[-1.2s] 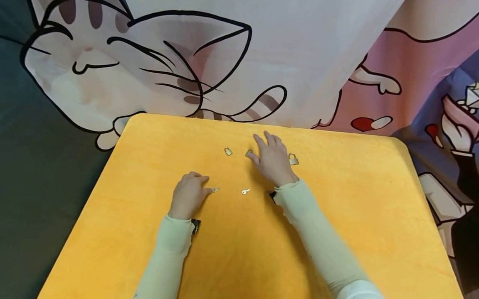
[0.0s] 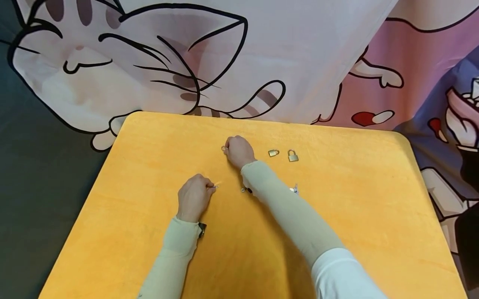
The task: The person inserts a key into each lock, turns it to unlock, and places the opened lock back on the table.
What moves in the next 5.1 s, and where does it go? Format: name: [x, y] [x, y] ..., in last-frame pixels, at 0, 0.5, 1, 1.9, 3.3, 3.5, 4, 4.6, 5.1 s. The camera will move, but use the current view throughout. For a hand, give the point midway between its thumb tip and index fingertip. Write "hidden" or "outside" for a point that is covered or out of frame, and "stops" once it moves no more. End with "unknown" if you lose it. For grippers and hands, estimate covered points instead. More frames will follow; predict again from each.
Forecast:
small brass padlock: [225, 149] [234, 142] [257, 148] [260, 154] stops
small silver key: [217, 184] [225, 177] [235, 167] [252, 163] stops
left hand: [214, 190] [216, 181] [236, 171] [253, 166] [254, 162] [255, 162] [255, 166] stops
right hand: [224, 150] [232, 144] [254, 146] [262, 155] [260, 156] stops

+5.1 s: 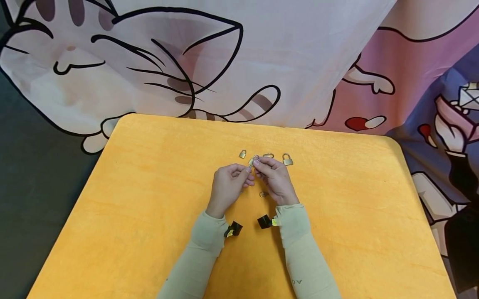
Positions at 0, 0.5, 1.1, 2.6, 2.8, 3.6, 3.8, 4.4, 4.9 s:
small brass padlock: [253, 161] [252, 162] [251, 162] [250, 163] [250, 161] [240, 152] [233, 149] [219, 151] [220, 152]
small silver key: [249, 167] [249, 168] hidden hidden hidden [239, 158] [232, 155] [218, 157] [219, 157]
left hand: [251, 172] [251, 172] [250, 173] [249, 172] [250, 171] [229, 177] [225, 180] [217, 184] [218, 183]
right hand: [255, 162] [253, 163] [251, 163] [250, 163] [250, 162] [240, 151] [232, 148] [216, 153] [220, 152]

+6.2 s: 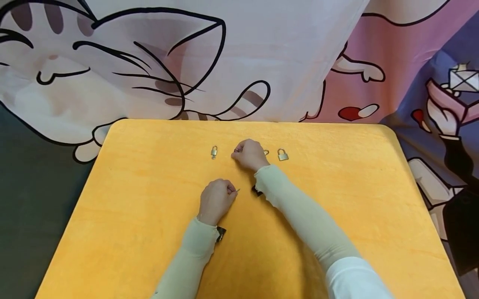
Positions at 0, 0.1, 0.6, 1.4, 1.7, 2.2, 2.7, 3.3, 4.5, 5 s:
small brass padlock: [236, 152] [237, 153] [251, 158] [253, 165] [253, 166] [251, 166] stops
small silver key: [237, 190] [238, 191] [241, 185] [247, 174] [247, 171] [247, 169] [247, 168] [249, 170] [248, 172] hidden
left hand: [235, 194] [235, 194] [231, 187] [246, 176] [246, 172] [247, 170] [249, 169] [250, 177] stops
right hand: [233, 156] [234, 156] [248, 154] [252, 162] [251, 163] [251, 163] [251, 163] [251, 163] [249, 165] [247, 166]

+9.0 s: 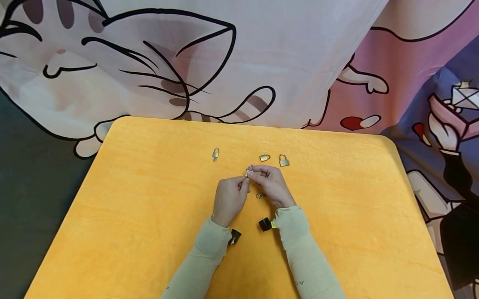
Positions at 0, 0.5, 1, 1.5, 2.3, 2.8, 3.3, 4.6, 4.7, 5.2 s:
small brass padlock: [249, 172] [248, 172] [247, 172] [247, 172] [244, 170] [243, 158] [235, 154] stops
left hand: [248, 185] [247, 184] [248, 183] [247, 183] [245, 180] [242, 180] [242, 181] [260, 192] [263, 193] [262, 197]
right hand: [247, 173] [247, 172] [246, 172] [247, 173] [246, 171] [242, 160] [234, 156] [269, 144] [270, 147] [263, 156]

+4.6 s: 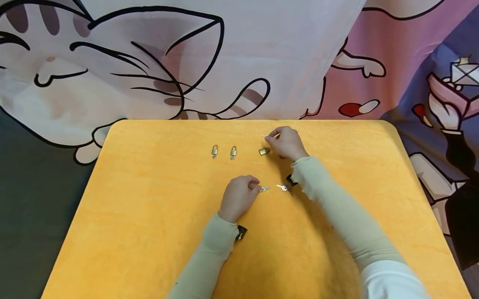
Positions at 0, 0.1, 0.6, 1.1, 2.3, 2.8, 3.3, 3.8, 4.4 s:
medium brass padlock: [264, 151] [264, 151] [261, 151] [257, 150] [259, 163] [258, 166] stops
silver key on a ring: [264, 189] [265, 189] [266, 189] [265, 183] [254, 173] stops
left hand: [260, 186] [263, 188] [263, 192] [263, 187] [252, 175] [253, 177] [252, 177] [253, 178] [258, 178]
right hand: [266, 138] [268, 140] [262, 151] [257, 150] [259, 163] [259, 167] stops

